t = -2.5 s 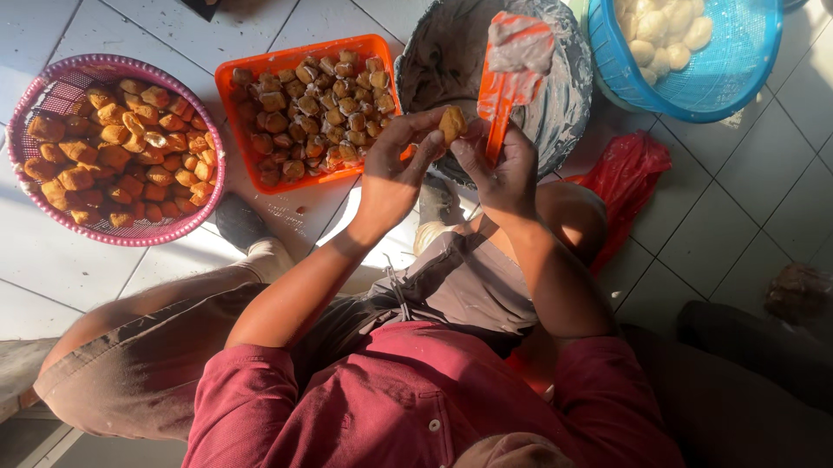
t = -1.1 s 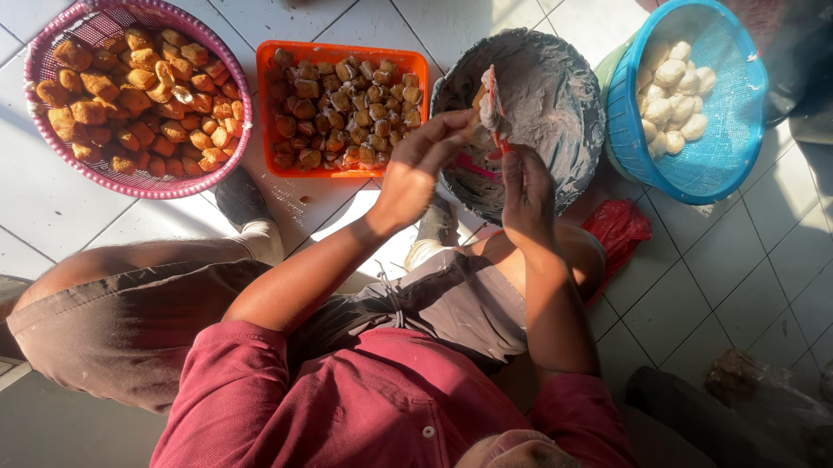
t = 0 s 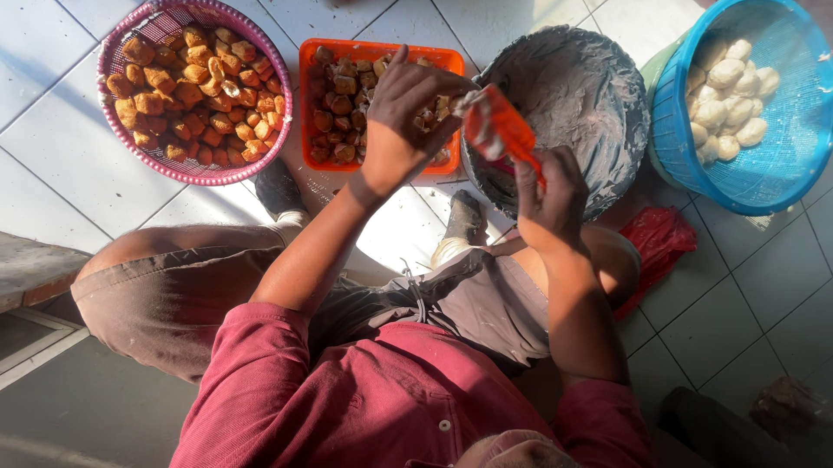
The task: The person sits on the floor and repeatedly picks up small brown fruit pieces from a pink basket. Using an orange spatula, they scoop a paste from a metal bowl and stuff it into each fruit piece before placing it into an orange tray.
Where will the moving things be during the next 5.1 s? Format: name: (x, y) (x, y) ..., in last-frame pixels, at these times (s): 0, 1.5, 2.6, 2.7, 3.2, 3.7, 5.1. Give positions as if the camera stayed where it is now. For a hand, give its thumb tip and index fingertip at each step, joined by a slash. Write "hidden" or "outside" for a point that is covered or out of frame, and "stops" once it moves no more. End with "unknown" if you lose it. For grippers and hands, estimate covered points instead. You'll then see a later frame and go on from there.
orange spatula: (508, 133) (567, 164) (666, 133) (690, 141) (772, 126) (719, 117) (536, 140)
small brown fried piece: hidden hidden hidden hidden hidden (272, 92) (485, 95)
left hand: (462, 110)/(462, 84) (243, 160)/(224, 152) (263, 143)/(247, 139) (264, 141)/(246, 136) (260, 124)/(260, 133) (286, 81)/(270, 82) (485, 106)/(484, 95)
right hand: (524, 162)/(525, 157) (568, 173)/(560, 171) (648, 159)/(637, 157) (668, 162)/(654, 160) (767, 142)/(730, 149) (674, 141)/(662, 148) (553, 163)/(524, 168)

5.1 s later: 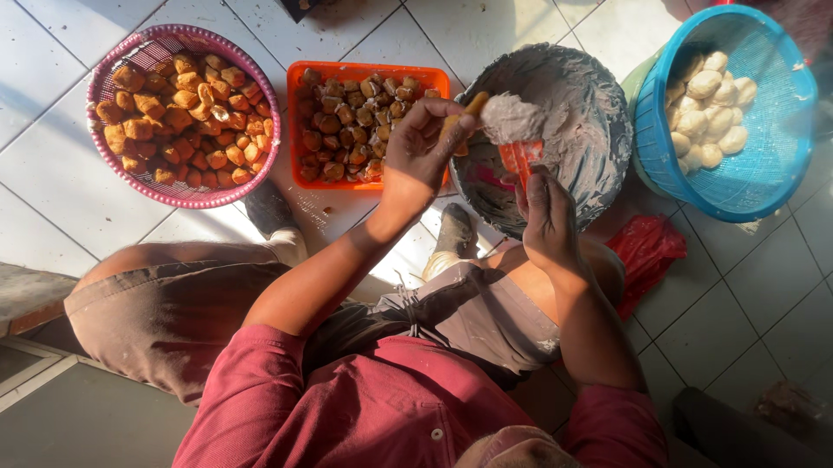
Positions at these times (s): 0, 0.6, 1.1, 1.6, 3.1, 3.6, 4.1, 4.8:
orange spatula: (519, 156) (552, 142) (541, 146) (478, 176) (575, 146) (543, 141) (546, 133) (524, 150)
small brown fried piece: (466, 114) (493, 134) (464, 118) (458, 126) hidden hidden hidden hidden
small brown fried piece: hidden hidden hidden hidden hidden (316, 76) (497, 171) (467, 148)
left hand: (467, 125)/(466, 115) (486, 173)/(490, 109) (457, 135)/(466, 104) (458, 139)/(448, 110) (261, 154)/(237, 146) (317, 96)/(314, 82) (486, 194)/(488, 169) (466, 150)/(467, 148)
right hand: (536, 178)/(509, 183) (554, 168)/(567, 155) (546, 176)/(553, 167) (501, 192)/(479, 206) (590, 169)/(558, 199) (538, 175)/(528, 188) (510, 188)/(512, 173) (524, 183)/(503, 191)

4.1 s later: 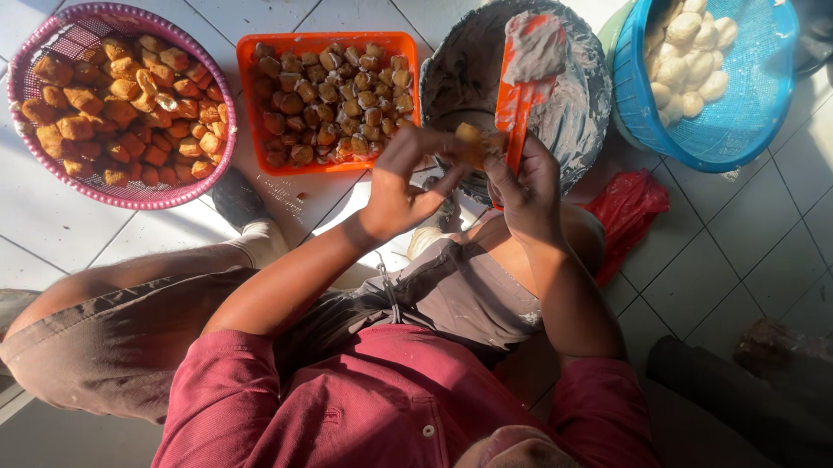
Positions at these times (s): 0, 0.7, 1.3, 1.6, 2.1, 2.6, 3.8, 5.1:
orange spatula: (519, 97) (497, 117) (509, 107) (502, 113) (466, 123) (447, 165) (651, 102) (535, 106)
small brown fried piece: (470, 143) (437, 121) (457, 108) (447, 106) (382, 86) (407, 108) hidden hidden
left hand: (460, 170)/(460, 143) (436, 123)/(437, 120) (432, 167)/(440, 71) (449, 142)/(442, 78) (388, 106)/(379, 67) (421, 124)/(403, 84) (191, 105)/(152, 97) (206, 163)/(174, 162)
right hand: (486, 160)/(487, 143) (500, 153)/(479, 163) (511, 140)/(504, 133) (508, 148)/(514, 134) (487, 154)/(487, 143) (464, 169)/(447, 183) (642, 135)/(619, 129) (535, 115)/(526, 110)

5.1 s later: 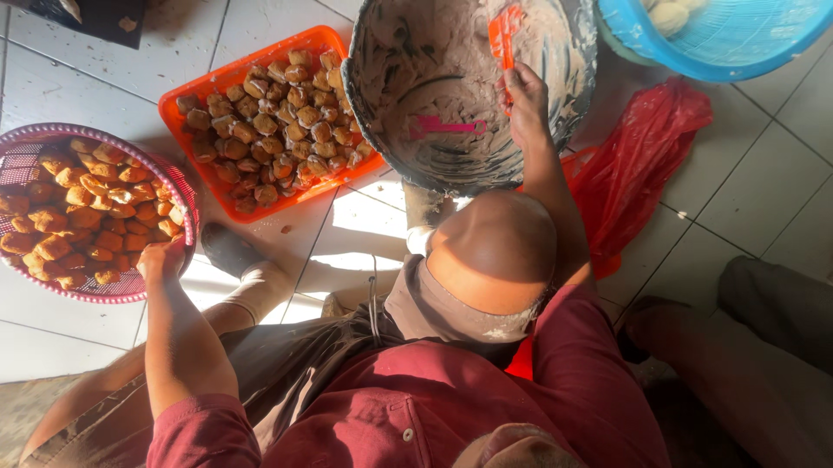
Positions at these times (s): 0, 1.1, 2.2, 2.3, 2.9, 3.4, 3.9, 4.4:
orange spatula: (504, 52) (416, 77) (408, 121) (391, 145) (397, 137) (405, 117) (390, 127) (351, 163)
small brown fried piece: hidden (387, 170) (343, 147) (309, 144) (338, 143) (329, 163) (249, 184) (260, 182)
left hand: (192, 222)/(166, 228) (384, 192)/(375, 170) (332, 154)/(346, 145) (298, 148)/(310, 137) (333, 170)/(329, 136) (328, 210)/(305, 125) (290, 194)/(244, 166) (285, 193)/(250, 172)
right hand: (506, 64)/(495, 60) (400, 163)/(412, 146) (412, 180)/(414, 185) (421, 169)/(406, 199) (420, 166)/(405, 179) (428, 163)/(432, 139) (427, 165)/(435, 145) (392, 197)/(395, 177)

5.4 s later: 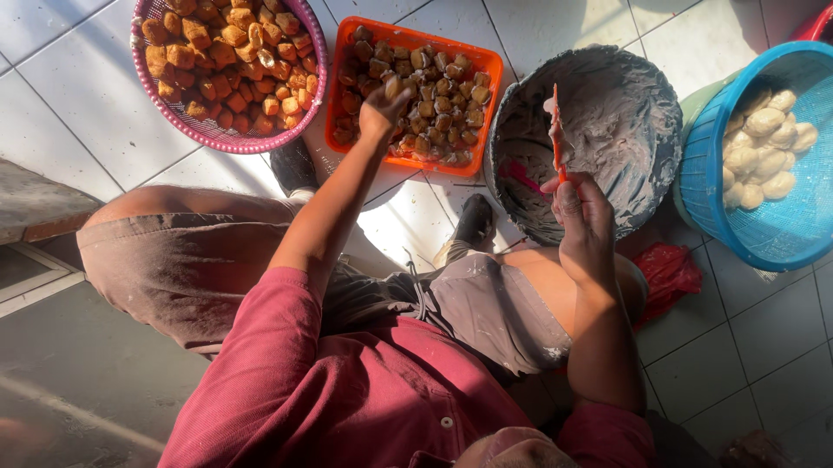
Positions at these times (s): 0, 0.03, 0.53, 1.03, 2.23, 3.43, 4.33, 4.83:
orange spatula: (557, 143) (557, 142) (571, 146) (623, 155) (564, 174) (661, 141) (575, 152) (592, 155)
small brown fried piece: hidden hidden hidden hidden hidden (576, 172) (537, 116) (538, 129)
left hand: (414, 81)/(398, 76) (415, 75)/(392, 67) (296, 85)/(259, 67) (302, 105)/(267, 88) (275, 114)/(259, 112) (574, 179)/(572, 168) (529, 140)/(538, 94) (530, 160)/(537, 87)
right hand: (566, 183)/(547, 193) (567, 183)/(547, 193) (576, 185)/(554, 194) (629, 185)/(591, 188) (565, 171)/(556, 167) (588, 187)/(599, 180) (587, 185)/(565, 174) (589, 187)/(608, 175)

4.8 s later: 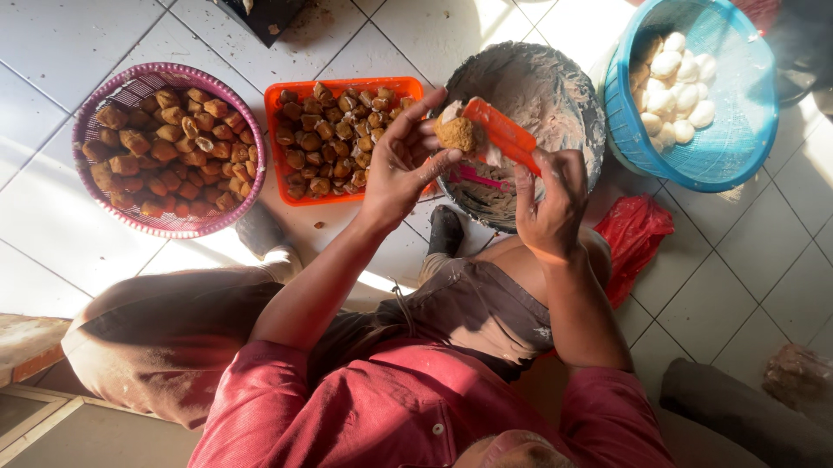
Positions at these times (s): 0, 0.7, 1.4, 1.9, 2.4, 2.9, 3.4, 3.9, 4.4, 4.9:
orange spatula: (510, 138) (475, 136) (463, 154) (516, 144) (520, 142) (524, 146) (520, 131) (515, 119) (536, 123) (505, 150)
small brown fried piece: (454, 130) (397, 110) (414, 130) (359, 140) hidden hidden hidden hidden hidden hidden
small brown fried piece: hidden hidden hidden hidden hidden hidden (229, 177) (483, 164) (482, 180) (457, 141)
left hand: (456, 159)/(441, 95) (414, 128)/(397, 98) (423, 153)/(409, 101) (370, 142)/(366, 133) (383, 110)/(352, 94) (251, 166)/(234, 160) (228, 154)/(223, 160) (468, 166)/(469, 141) (465, 174)/(470, 147) (443, 147)/(450, 142)
right hand: (518, 166)/(531, 151) (499, 172)/(488, 167) (482, 181)/(478, 175) (534, 170)/(503, 186) (542, 165)/(512, 187) (544, 170)/(515, 193) (538, 158)/(506, 179) (470, 180)/(491, 168) (499, 176)/(500, 172) (515, 173)/(483, 185)

